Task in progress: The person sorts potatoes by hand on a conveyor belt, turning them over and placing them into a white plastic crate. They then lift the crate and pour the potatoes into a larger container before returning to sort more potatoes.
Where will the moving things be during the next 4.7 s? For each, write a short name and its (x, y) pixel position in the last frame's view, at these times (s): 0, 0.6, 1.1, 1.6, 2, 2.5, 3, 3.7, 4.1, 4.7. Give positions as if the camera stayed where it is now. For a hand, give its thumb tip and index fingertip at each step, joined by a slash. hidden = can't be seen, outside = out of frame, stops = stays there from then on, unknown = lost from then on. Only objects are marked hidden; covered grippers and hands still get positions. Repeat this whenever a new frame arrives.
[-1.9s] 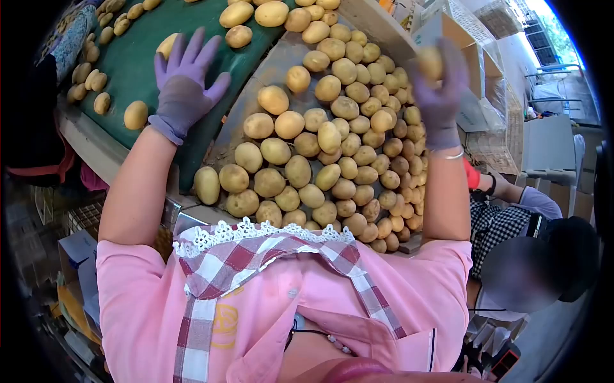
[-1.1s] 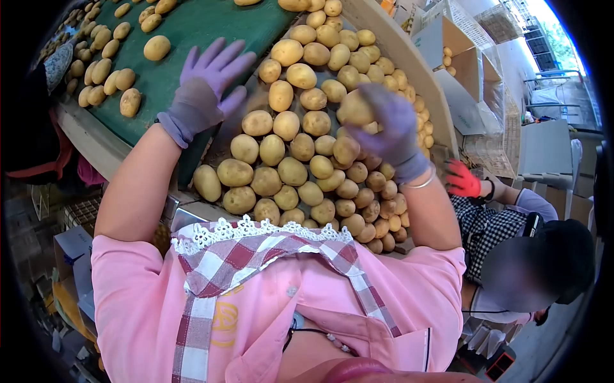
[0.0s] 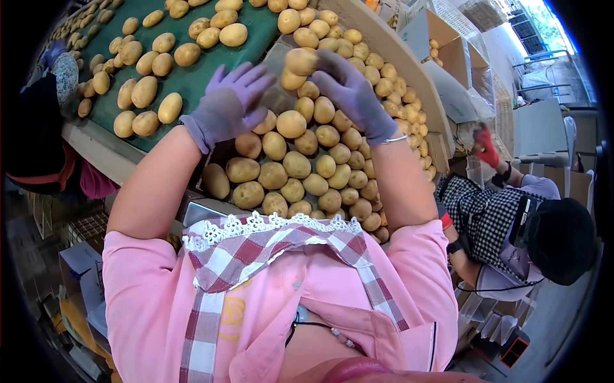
left hand: (260, 109)/(272, 76) (239, 92)/(246, 54) (276, 118)/(297, 82) (137, 68)/(129, 47) (235, 136)/(258, 117) (273, 76)/(302, 52) (149, 48)/(148, 30) (223, 128)/(242, 95) (280, 111)/(304, 84) (231, 188)/(255, 158)
right hand: (319, 73)/(315, 54) (394, 96)/(401, 91) (288, 143)/(287, 113) (360, 163)/(367, 139) (313, 188)/(306, 165) (365, 102)/(365, 87) (337, 125)/(345, 114) (345, 148)/(338, 132) (371, 75)/(387, 58) (381, 174)/(391, 151)

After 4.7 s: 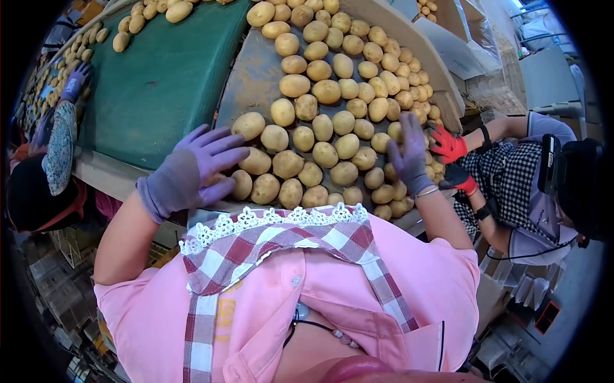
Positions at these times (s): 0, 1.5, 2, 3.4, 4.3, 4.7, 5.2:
plastic-lined cardboard box of potatoes: hidden hidden hidden (389, 262) (389, 262) (389, 262) (360, 232)
yellow potato: hidden (300, 85) (459, 11) hidden hidden hidden hidden
brownish potato: hidden hidden (240, 141) (260, 138) hidden hidden hidden
pale yellow potato: hidden hidden hidden (368, 161) (378, 207) hidden hidden
left hand: (225, 186)/(243, 151) (240, 178)/(261, 150) (239, 134)/(245, 111) (260, 137)/(275, 106) (248, 147)/(272, 128) (311, 243)/(332, 235) (311, 255)/(310, 246)
right hand: (387, 143)/(393, 117) (292, 94)/(301, 74) (382, 38)/(391, 21) (353, 195)/(360, 156) (378, 216)/(384, 213) (371, 278)/(379, 273) (355, 270)/(353, 269)

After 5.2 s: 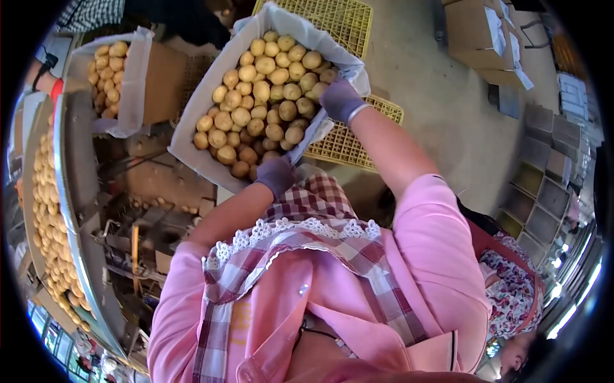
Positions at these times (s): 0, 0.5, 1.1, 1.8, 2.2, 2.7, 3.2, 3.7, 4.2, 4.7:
plastic-lined cardboard box of potatoes: (266, 101) (260, 112) (262, 112) (343, 140) (372, 146) (364, 147) (318, 128) stops
plastic-lined cardboard box of potatoes: (120, 81) (120, 81) (120, 81) (120, 81) (120, 81) (120, 81) (109, 93) (123, 88) (155, 131) (174, 136)
left hand: (297, 170)/(287, 167) (258, 183)/(255, 182) (257, 180)/(254, 180) (357, 206)/(352, 206) (363, 206)/(361, 205) (321, 203)/(326, 192) (115, 145)/(110, 148) (111, 139)/(109, 141) (177, 192)/(178, 198) (192, 193)/(192, 199)
right hand: (330, 105)/(332, 106) (324, 146)/(323, 146) (329, 144)/(326, 143) (416, 172)/(414, 171) (424, 197)/(423, 192) (402, 206)/(402, 200) (142, 88)/(130, 79) (130, 81)/(133, 81) (227, 168)/(228, 165) (229, 93)/(229, 96)

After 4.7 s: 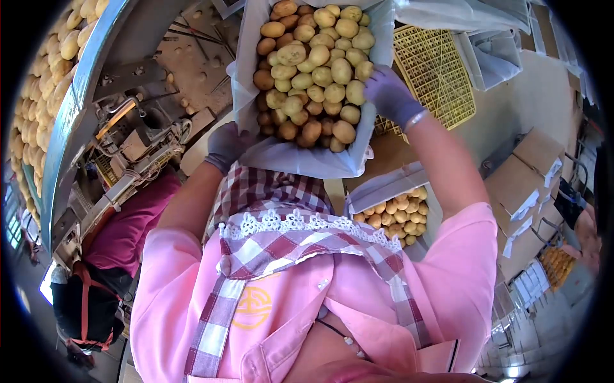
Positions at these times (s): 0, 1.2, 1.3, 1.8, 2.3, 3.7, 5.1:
plastic-lined cardboard box of potatoes: (312, 81) (382, 143) (388, 192) (388, 192) hidden hidden hidden
left hand: (248, 131)/(238, 133) (279, 115)/(282, 77) (244, 169)/(242, 131) unknown
right hand: (378, 97)/(374, 97) (369, 179)/(368, 170) (374, 184)/(373, 173) (395, 203)/(399, 158) unknown

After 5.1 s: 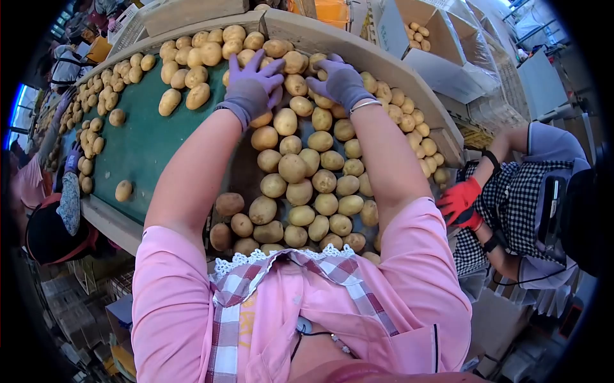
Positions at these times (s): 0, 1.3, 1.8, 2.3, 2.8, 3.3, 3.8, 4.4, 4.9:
yellow potato: hidden (344, 92) (413, 69) hidden hidden hidden hidden hidden hidden
oval yellow potato: hidden hidden hidden (303, 156) (438, 38) hidden hidden hidden hidden
small yellow potato: hidden hidden hidden hidden hidden hidden (372, 145) (516, 71) hidden
left hand: (273, 90)/(278, 76) (227, 199)/(232, 167) (223, 191)/(229, 163) (195, 156)/(194, 134) (239, 202)/(250, 174) (165, 148)/(153, 129) (224, 178)/(227, 146) (216, 166)/(218, 133) (173, 143)/(159, 123)
right hand: (308, 79)/(318, 67) (339, 97)/(351, 91) (398, 86)/(400, 68) (294, 168)/(298, 144) (397, 82)/(400, 74) (318, 230)/(303, 214) (363, 153)/(367, 142) (486, 82)/(498, 71) (329, 212)/(322, 194)

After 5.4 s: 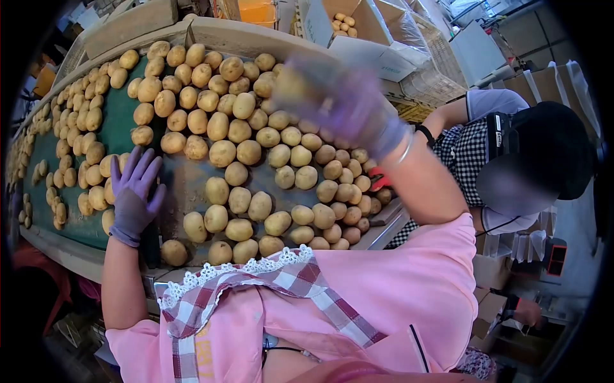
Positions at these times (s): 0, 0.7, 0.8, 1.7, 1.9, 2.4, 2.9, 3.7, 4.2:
yellow-brown potato: hidden hidden hidden hidden hidden hidden hidden (206, 132) (272, 59)
left hand: (158, 186)/(157, 155) (76, 183)/(65, 157) (93, 144)/(82, 115) (77, 168)/(72, 160) (163, 148)/(162, 115) (68, 198)/(59, 180) (187, 219)/(196, 187) (169, 176)/(165, 144) (170, 186)/(162, 152)
right hand: (296, 117)/(279, 97) (307, 152)/(301, 131) (308, 117)/(307, 97) (253, 208)/(242, 174) (200, 242)/(181, 222) (323, 203)/(314, 184) (248, 122)/(247, 97) (203, 172)/(204, 142) (270, 73)/(271, 45)

